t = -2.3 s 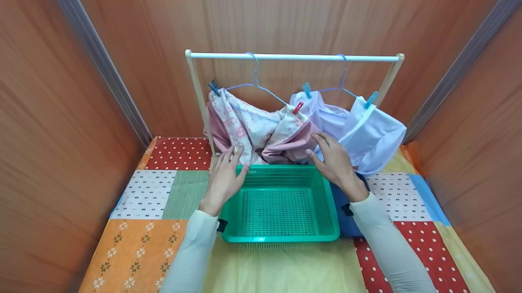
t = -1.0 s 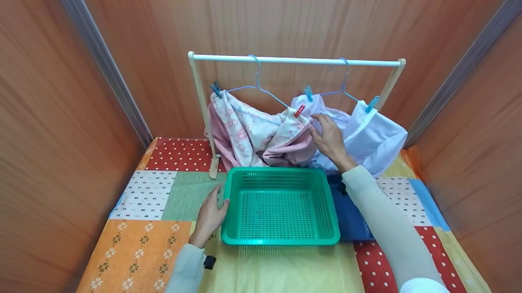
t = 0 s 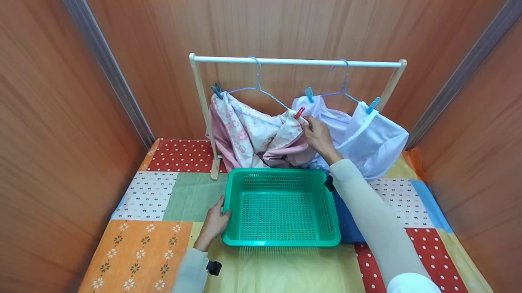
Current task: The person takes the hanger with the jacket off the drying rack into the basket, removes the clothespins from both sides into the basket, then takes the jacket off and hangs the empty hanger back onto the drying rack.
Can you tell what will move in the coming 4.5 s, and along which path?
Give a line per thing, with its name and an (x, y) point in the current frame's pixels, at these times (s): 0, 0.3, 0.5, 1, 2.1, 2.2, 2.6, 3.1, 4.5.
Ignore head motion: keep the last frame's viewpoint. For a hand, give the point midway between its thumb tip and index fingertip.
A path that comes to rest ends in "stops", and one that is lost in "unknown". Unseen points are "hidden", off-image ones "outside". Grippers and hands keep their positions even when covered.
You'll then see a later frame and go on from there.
pink jacket with floral lining: (261, 133) (262, 133) (262, 133) (261, 133) (263, 128) (263, 129) (264, 131) (269, 136) (270, 154)
blue wire hanger: (259, 90) (259, 90) (259, 89) (259, 89) (266, 81) (266, 82) (272, 87) (279, 94) (287, 137)
red clothespin: (299, 112) (300, 112) (300, 112) (299, 112) (308, 108) (309, 108) (316, 113) (327, 120) (339, 152)
dark teal clothespin: (217, 91) (217, 91) (217, 91) (217, 90) (218, 79) (217, 79) (220, 82) (222, 91) (219, 140)
right hand: (296, 121) (296, 122) (295, 121) (293, 123) (302, 119) (303, 120) (310, 126) (321, 132) (332, 160)

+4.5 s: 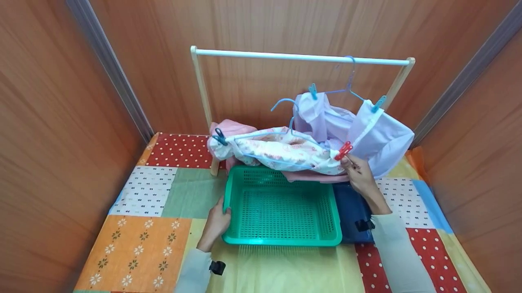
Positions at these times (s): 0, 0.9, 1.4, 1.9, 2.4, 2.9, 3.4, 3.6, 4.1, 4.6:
pink jacket with floral lining: (273, 151) (274, 163) (275, 165) stops
blue wire hanger: (291, 135) (289, 158) (289, 162) (290, 165) (290, 167) (290, 167) (289, 169) (289, 169) (289, 173) (290, 175)
red clothespin: (343, 151) (339, 170) (337, 175) (335, 177) (334, 180) (334, 180) stops
dark teal clothespin: (220, 137) (223, 170) (225, 176) (225, 178) (226, 178) (226, 178) (226, 180) (226, 181) (227, 187) (228, 189)
left hand: (225, 201) (224, 201) (225, 204) (225, 204) (222, 205) (211, 188) (218, 183) (220, 186) (222, 193) (222, 194)
right hand: (335, 159) (333, 180) (331, 185) stops

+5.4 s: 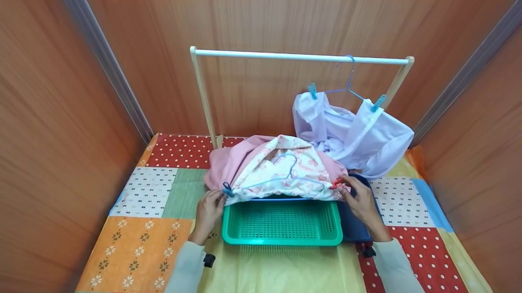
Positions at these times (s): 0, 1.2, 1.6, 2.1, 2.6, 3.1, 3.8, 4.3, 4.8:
red clothespin: (338, 183) (350, 180) (363, 182) (368, 189) (365, 198) (356, 211) (355, 216) stops
right hand: (337, 183) (350, 178) (355, 178) (359, 185) (356, 194) (348, 207) (354, 202) (353, 195) (339, 194)

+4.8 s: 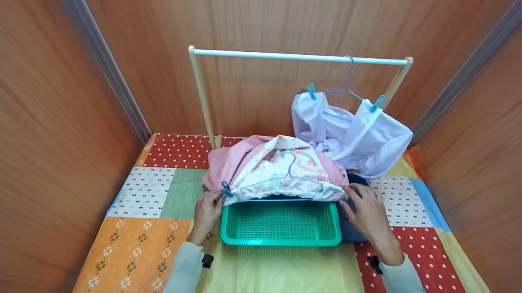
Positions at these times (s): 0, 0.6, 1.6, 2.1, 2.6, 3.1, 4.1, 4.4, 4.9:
dark teal clothespin: (227, 190) (227, 190) (227, 190) (227, 190) (227, 190) (226, 187) (228, 187) (231, 189) (242, 191)
right hand: (338, 195) (303, 195) (251, 189) (233, 185) (219, 185) (217, 187) (221, 189) (221, 189) (231, 191)

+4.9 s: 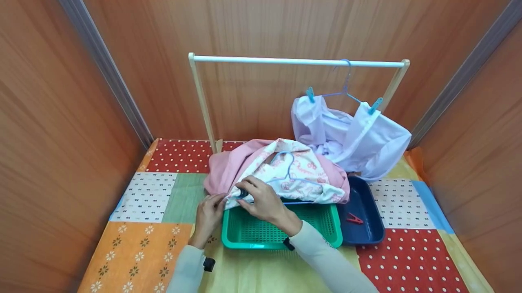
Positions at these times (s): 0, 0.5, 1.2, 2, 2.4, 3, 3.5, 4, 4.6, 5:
dark teal clothespin: (242, 194) (262, 195) (304, 191) (346, 191) (357, 194) (361, 200) (361, 204) (348, 208) hidden hidden
right hand: (232, 194) (251, 195) (295, 191) (338, 188) (351, 190) (356, 195) (357, 200) (356, 194) (333, 191) (318, 187)

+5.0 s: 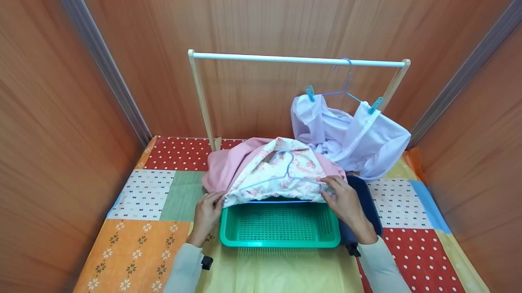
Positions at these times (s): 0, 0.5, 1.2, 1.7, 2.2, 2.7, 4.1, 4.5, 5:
right hand: (317, 187) (308, 185) (314, 187) (321, 190) (327, 192) (326, 192) (331, 188) (332, 190) (337, 189)

